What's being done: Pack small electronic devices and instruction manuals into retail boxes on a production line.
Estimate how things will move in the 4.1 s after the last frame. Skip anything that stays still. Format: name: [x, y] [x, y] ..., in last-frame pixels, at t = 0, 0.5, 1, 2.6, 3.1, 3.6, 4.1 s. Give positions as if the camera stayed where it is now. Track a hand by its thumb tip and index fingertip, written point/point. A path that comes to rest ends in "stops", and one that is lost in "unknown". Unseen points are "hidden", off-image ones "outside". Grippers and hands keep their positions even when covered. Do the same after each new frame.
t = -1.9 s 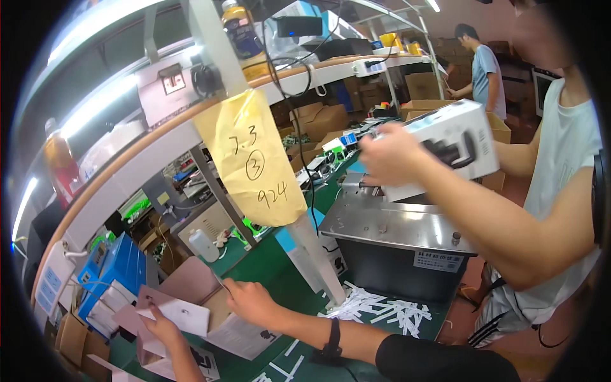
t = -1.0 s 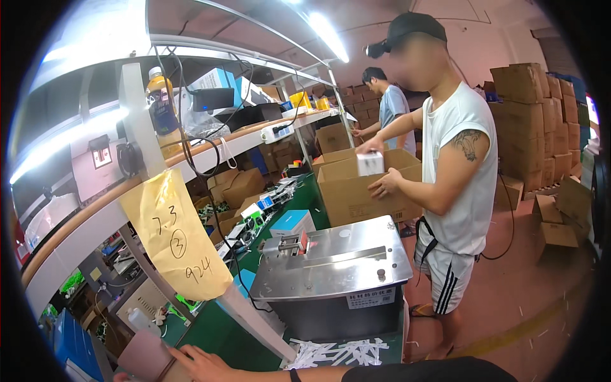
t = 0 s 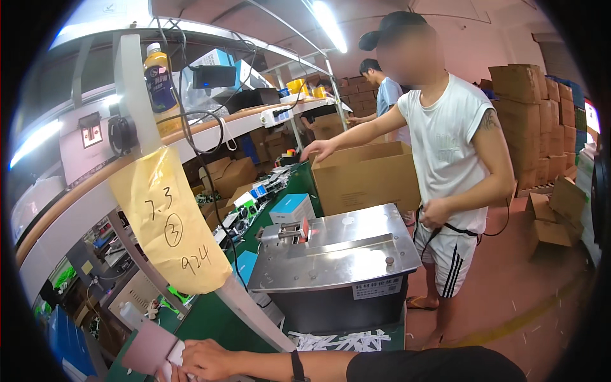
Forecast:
white microphone box with blue lid: [162, 358] [169, 347] [214, 369] [219, 350] [225, 340] [230, 331] [230, 331]
left hand: [191, 379]/[180, 369] [172, 369]/[146, 360] outside/[172, 364] [227, 347]/[220, 347] [217, 352]/[194, 344] outside outside
right hand: [187, 369]/[193, 368] [188, 351]/[168, 309] [213, 370]/[196, 349] unknown

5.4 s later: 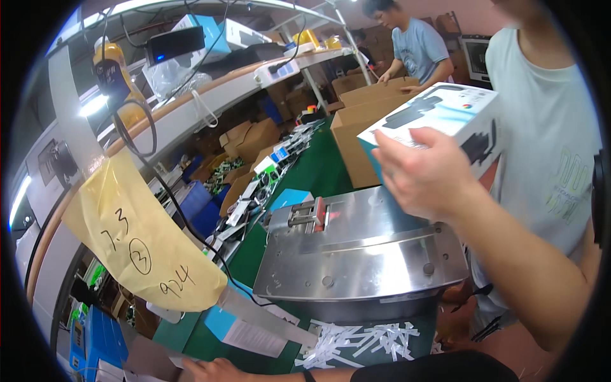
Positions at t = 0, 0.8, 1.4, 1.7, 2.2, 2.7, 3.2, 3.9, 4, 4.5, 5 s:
white microphone box with blue lid: [158, 363] [161, 353] [203, 374] [199, 372] [202, 372] [229, 355] [233, 361] [227, 356] [227, 358] [224, 352] [224, 348]
left hand: outside [173, 378]/[150, 358] outside/[128, 367] outside/[130, 372] [168, 377]/[162, 375] [223, 367]/[199, 354] [207, 357]/[178, 344] [209, 363]/[202, 358] [205, 366]/[197, 359] [221, 362]/[209, 352] [218, 354]/[208, 345]
right hand: [417, 122]/[388, 122] [217, 365]/[201, 348] [214, 355]/[192, 347] [215, 356]/[193, 347] [215, 352]/[196, 342] [223, 325]/[226, 329] [221, 325]/[213, 303] [221, 345]/[216, 333] [219, 347]/[214, 335] [230, 348]/[230, 338] [225, 335]/[228, 326]

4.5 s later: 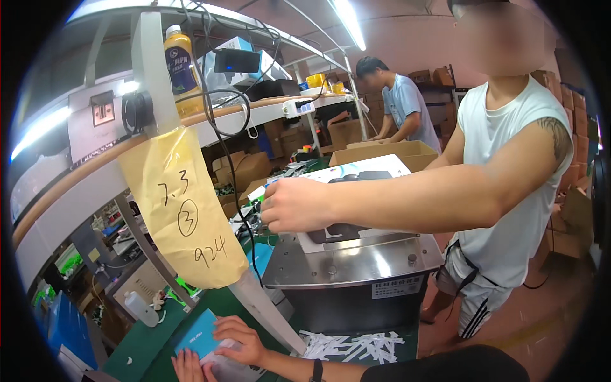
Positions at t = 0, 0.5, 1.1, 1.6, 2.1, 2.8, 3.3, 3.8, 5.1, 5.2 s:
white microphone box with blue lid: [212, 351] [212, 354] [220, 324] stops
white microphone box with blue lid: hidden hidden [125, 376] outside outside outside outside outside [201, 378] outside
white instruction manual: hidden hidden hidden hidden hidden hidden [138, 381] outside hidden hidden
left hand: [205, 364]/[194, 352] [202, 357]/[192, 346] outside outside unknown
right hand: [216, 350]/[218, 339] [211, 338]/[215, 330] outside/[172, 368] outside outside outside/[175, 366] outside/[187, 370] outside/[183, 371] [204, 357]/[185, 317] [195, 368]/[174, 328]

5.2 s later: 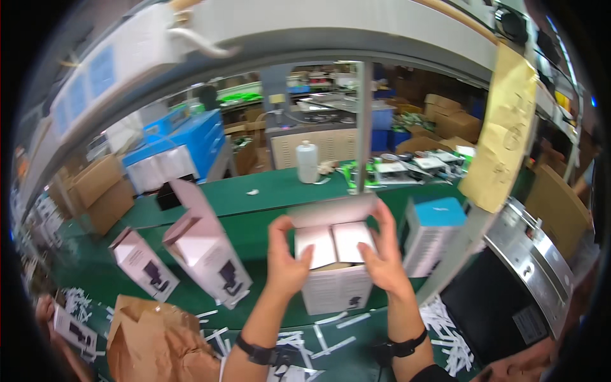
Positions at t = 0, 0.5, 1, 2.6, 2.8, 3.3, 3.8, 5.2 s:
white microphone box with blue lid: [334, 263] [364, 263] [376, 257] [389, 262] [388, 259] [413, 256] stops
white microphone box with blue lid: [208, 256] [208, 256] [208, 256] [208, 256] [208, 256] [244, 258] [266, 253] [274, 206]
white instruction manual: hidden hidden hidden [262, 367] [262, 367] [239, 381] [189, 291] hidden
left hand: [311, 248]/[293, 217] [358, 262]/[347, 233] [371, 277]/[362, 257] [344, 303]/[341, 273] [287, 354]/[264, 324] outside/[248, 379] [200, 298]/[182, 285] [250, 227]/[225, 196]
right hand: [359, 247]/[379, 202] [401, 252]/[394, 232] [418, 256]/[417, 238] [416, 253]/[422, 252] [414, 248]/[418, 248] [259, 266]/[250, 243] [266, 258]/[260, 239] [287, 252]/[298, 238]

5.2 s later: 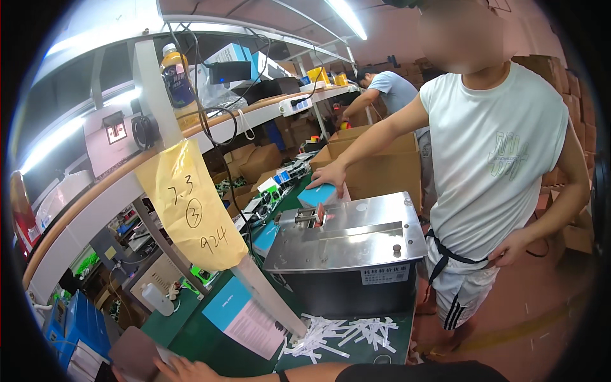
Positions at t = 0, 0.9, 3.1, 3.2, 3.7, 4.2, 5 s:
white microphone box with blue lid: [143, 361] [196, 369] [206, 368] [205, 363] [205, 365] [221, 348] [229, 332]
left hand: outside/[115, 374] outside/[151, 374] [208, 379]/[198, 379] [207, 376]/[194, 376] outside/[176, 379] outside outside
right hand: outside/[172, 371] [189, 354]/[178, 321] [215, 369]/[209, 360] [213, 368]/[209, 357] [210, 364]/[211, 358] [217, 336]/[216, 335] outside

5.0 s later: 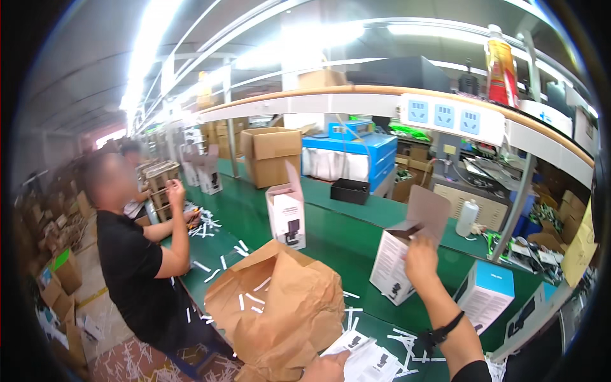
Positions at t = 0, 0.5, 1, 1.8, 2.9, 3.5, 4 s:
white microphone box with blue lid: [401, 258] [441, 280] [455, 270] [462, 279] [478, 278] [481, 255] [483, 267]
white instruction manual: [346, 349] [434, 232] [449, 232] [433, 249] [464, 256] hidden hidden
left hand: [343, 365]/[346, 351] [436, 248]/[426, 243] [444, 251]/[441, 244] [433, 266]/[432, 241] [465, 261]/[461, 236] [474, 275]/[474, 244] [477, 292]/[480, 272]
right hand: [405, 258]/[414, 243] [448, 289]/[459, 281] [469, 284]/[476, 280] [493, 286]/[500, 268] [488, 282]/[503, 266] [458, 280]/[483, 260] [459, 293]/[483, 265]

